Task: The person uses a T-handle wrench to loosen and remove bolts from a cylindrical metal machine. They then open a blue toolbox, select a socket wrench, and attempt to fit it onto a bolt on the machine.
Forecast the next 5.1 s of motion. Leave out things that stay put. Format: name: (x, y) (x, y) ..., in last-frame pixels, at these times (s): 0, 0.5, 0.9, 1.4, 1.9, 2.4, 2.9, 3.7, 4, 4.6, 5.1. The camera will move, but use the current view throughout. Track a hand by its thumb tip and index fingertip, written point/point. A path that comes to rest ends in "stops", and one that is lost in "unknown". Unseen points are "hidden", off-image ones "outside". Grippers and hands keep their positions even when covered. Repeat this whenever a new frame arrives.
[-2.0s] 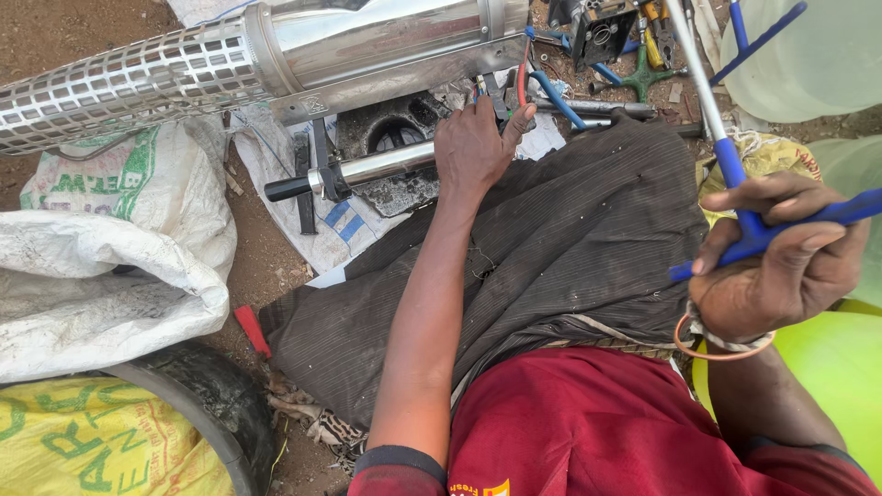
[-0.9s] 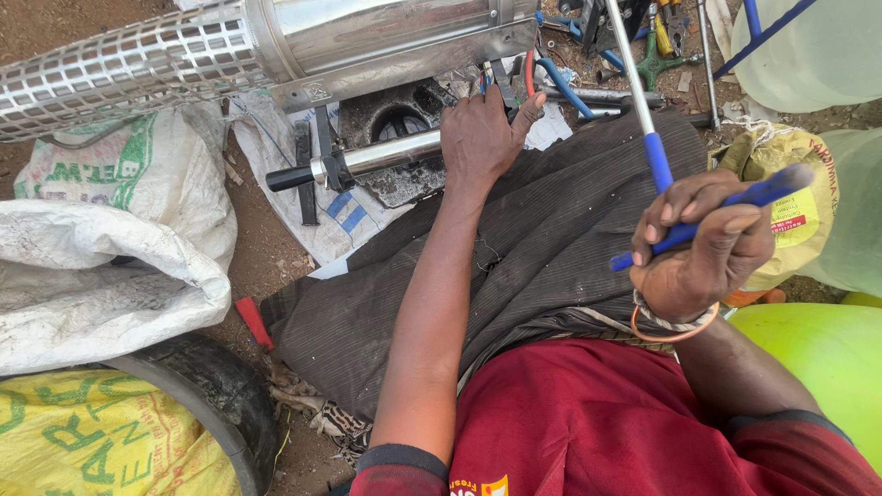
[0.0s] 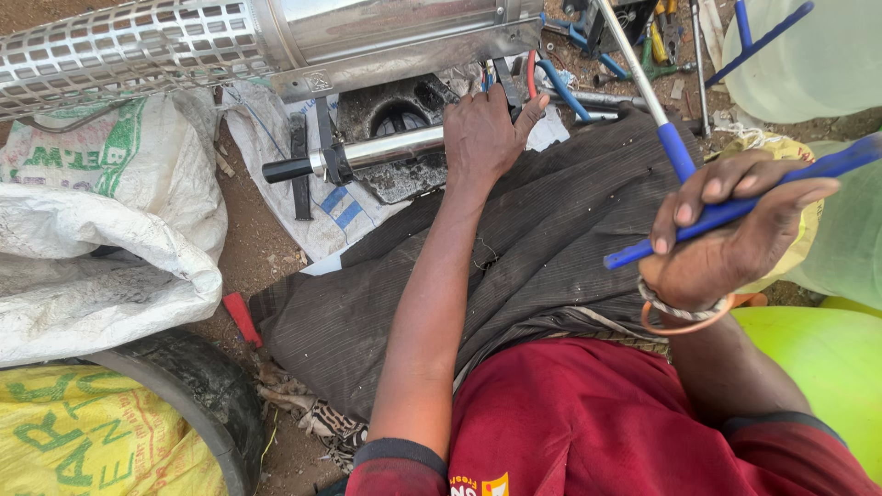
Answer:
blue T-handle socket wrench: (664, 127) (645, 138) (650, 136) (644, 136) (656, 182) (669, 184) (653, 196) (662, 194) (658, 202) (663, 191) (676, 186)
left hand: (546, 101)/(499, 116) (549, 102)/(499, 113) (780, 202)/(765, 174) (723, 178)/(698, 218) (606, 190)/(654, 151) (689, 177)/(686, 155) (703, 182)/(672, 163) (702, 160)/(679, 142) (705, 170)/(674, 155) (708, 159)/(685, 144) (716, 154)/(702, 133)
right hand: (816, 204)/(732, 198) (683, 229)/(701, 145) (680, 214)/(696, 187) (650, 241)/(648, 231) (681, 257)/(699, 201) (606, 314)/(617, 248) (600, 320)/(618, 226) (566, 298)/(585, 242) (694, 274)/(745, 183) (633, 329)/(631, 312) (605, 349)/(599, 312)

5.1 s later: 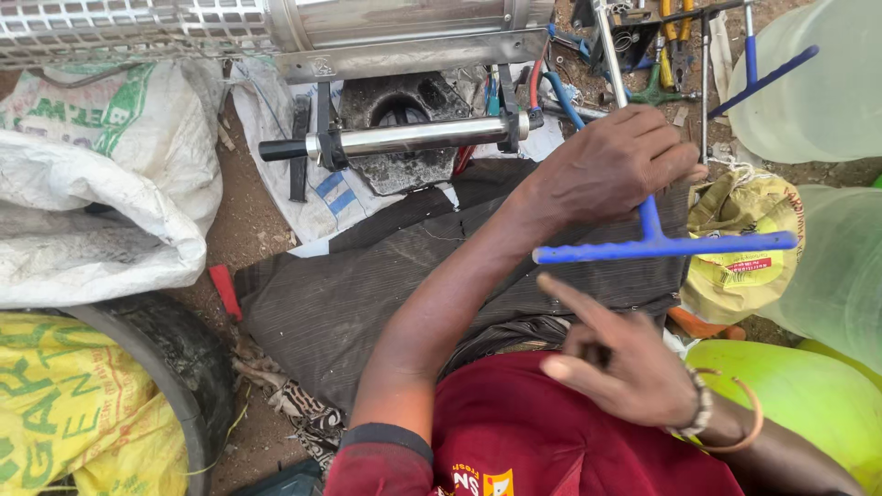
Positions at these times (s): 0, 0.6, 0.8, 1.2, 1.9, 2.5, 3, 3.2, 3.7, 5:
blue T-handle socket wrench: (648, 207) (636, 220) (646, 216) (621, 197) (543, 200) (543, 198) (535, 196) (532, 194) (593, 218) (733, 144)
small metal bolt: hidden hidden hidden hidden outside outside (248, 165) hidden hidden hidden
left hand: (687, 179)/(676, 158) (684, 190)/(658, 174) (682, 185)/(670, 169) (557, 8)/(550, 6) outside outside/(566, 11) (267, 175)/(261, 178) (33, 254)/(28, 262) (507, 195)/(496, 178) (728, 89)/(709, 86)
right hand: (565, 358)/(564, 322) (638, 308)/(699, 222) (628, 251)/(696, 189) (620, 270)/(632, 275) (549, 234)/(562, 234) (548, 233)/(559, 230) (548, 226)/(562, 229) (551, 218)/(563, 214) (613, 251)/(610, 227) (731, 195)/(731, 156)

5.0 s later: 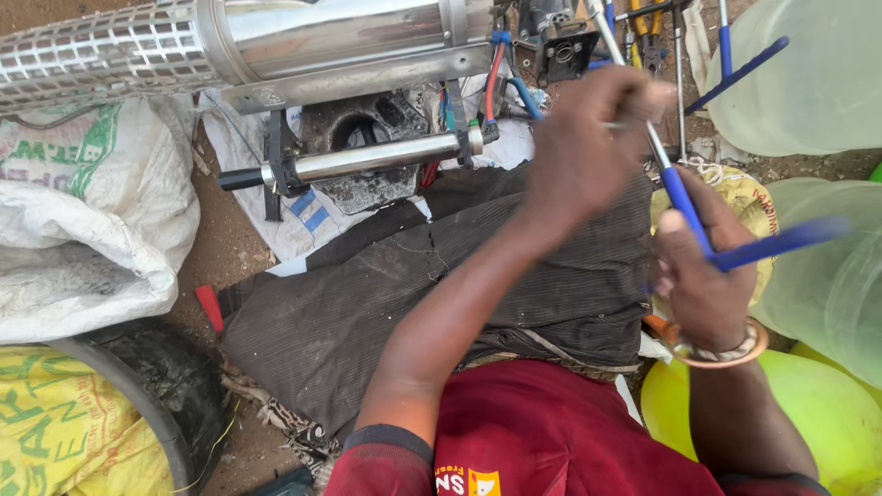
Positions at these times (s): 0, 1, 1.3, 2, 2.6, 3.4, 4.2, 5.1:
blue T-handle socket wrench: (667, 171) (668, 163) (683, 186) (715, 188) (712, 217) (697, 213) (694, 211) (682, 190)
left hand: (661, 112)/(650, 105) (762, 292)/(730, 272) (669, 158)/(708, 132) (707, 175)/(716, 155) (712, 188)/(750, 172) (683, 178)/(723, 156) (624, 98)/(635, 51) (675, 182)/(699, 141)
right hand: (665, 225)/(667, 181) (672, 246)/(679, 161) (690, 214)/(704, 177) (614, 299)/(615, 287) (626, 345)/(636, 264) (662, 110)/(674, 91) (648, 99)/(665, 77) (645, 97)/(656, 80)

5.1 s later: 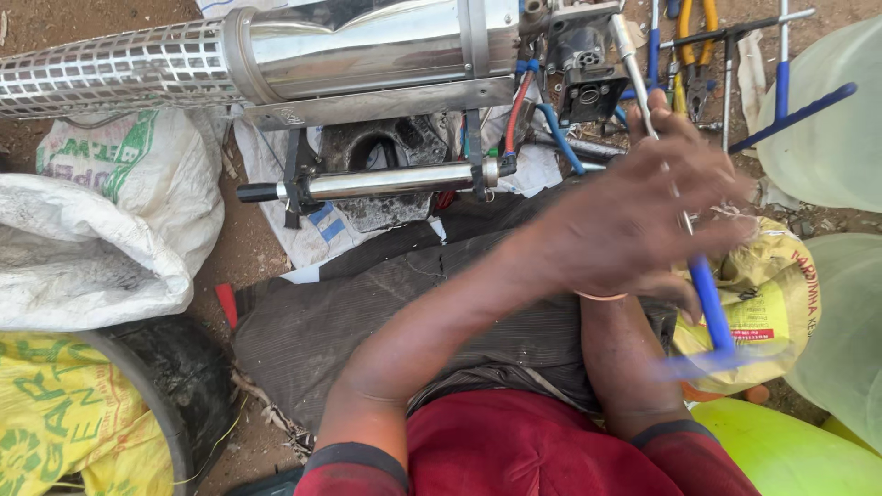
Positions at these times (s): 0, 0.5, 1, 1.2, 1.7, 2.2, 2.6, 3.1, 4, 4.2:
blue T-handle socket wrench: (697, 262) (760, 251) (750, 245) (754, 222) (733, 294) (533, 319) (545, 261) (551, 262) (556, 261) (552, 272)
left hand: (689, 253)/(719, 215) (608, 20)/(629, 13) unknown
right hand: (667, 154)/(683, 134) (722, 163)/(730, 144) (730, 152)/(735, 136) (724, 148)/(721, 129) (673, 215)/(660, 195) (525, 234)/(530, 225) (531, 189)/(535, 178) (531, 190)/(537, 180) (773, 338)/(655, 318) (496, 354)/(487, 307)

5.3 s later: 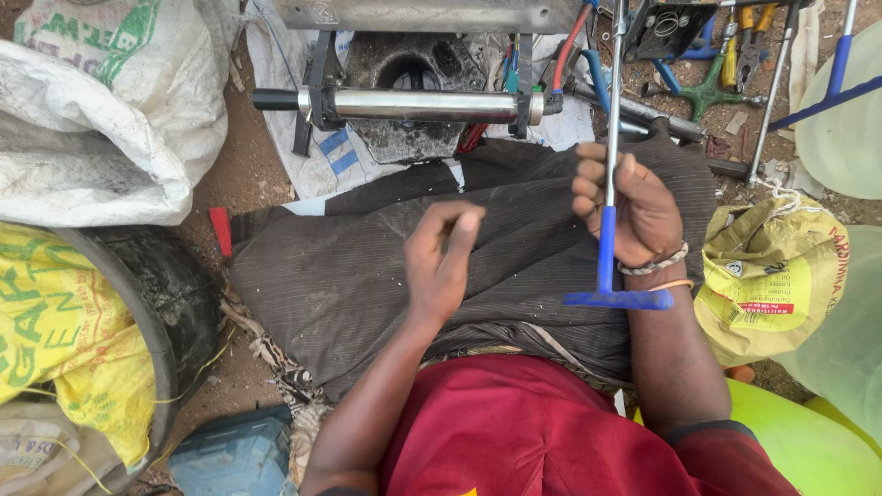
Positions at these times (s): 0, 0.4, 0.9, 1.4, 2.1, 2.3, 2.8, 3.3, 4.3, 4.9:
blue T-handle socket wrench: (609, 207) (608, 205) (612, 195) (607, 200) (610, 202) (613, 206) (615, 204) (612, 206) (590, 202) (600, 183)
left hand: (471, 217)/(478, 212) (628, 118)/(601, 135) (633, 99)/(630, 127) (641, 99)/(618, 120) (636, 84)/(642, 91) (633, 79)/(629, 106) (626, 49)/(613, 60) (645, 97)/(622, 120) (613, 78)/(616, 98) (615, 2)/(638, 11)
right hand: (628, 173)/(594, 160) (629, 164)/(600, 164) (630, 191)/(602, 175) (626, 174)/(601, 173) (625, 187)/(592, 171) (637, 182)/(602, 173) (632, 164)/(607, 185) (636, 175)/(586, 182) (598, 203)/(575, 220) (605, 186)/(586, 203)

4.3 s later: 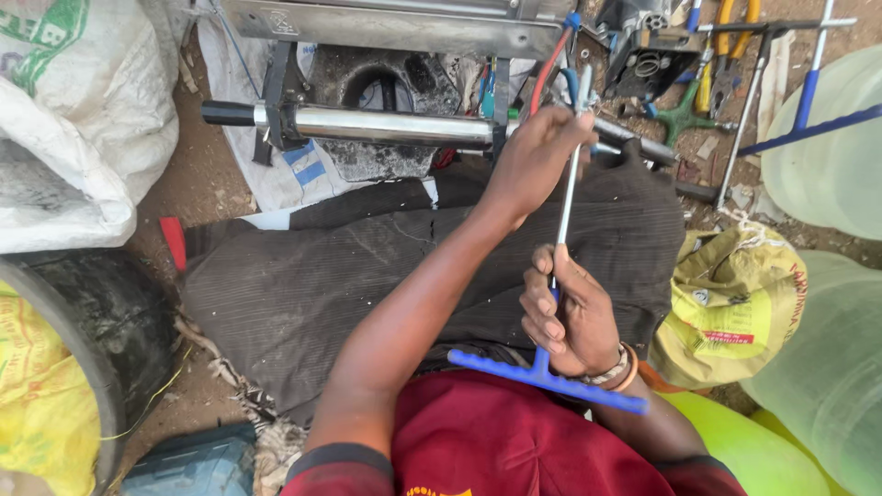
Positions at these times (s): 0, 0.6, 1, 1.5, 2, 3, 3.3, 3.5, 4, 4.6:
blue T-handle socket wrench: (561, 244) (571, 218) (575, 221) (574, 219) (577, 210) (653, 248) (662, 247) (662, 247) (684, 226) (706, 215)
left hand: (587, 114)/(589, 130) (590, 27)/(613, 35) (592, 22)/(612, 34) (580, 60)/(583, 64) (15, 235)/outside (651, 387)/(654, 351) (659, 372)/(664, 345) (664, 368)/(669, 340) (669, 345)/(668, 317) (569, 47)/(642, 43)
right hand: (569, 244)/(546, 262) (577, 220)/(558, 239) (578, 221)/(560, 242) (581, 223)/(561, 239) (590, 217)/(566, 246) (672, 240)/(638, 203) (681, 234)/(644, 197) (682, 231)/(645, 196) (693, 226)/(665, 185) (714, 218)/(682, 182)

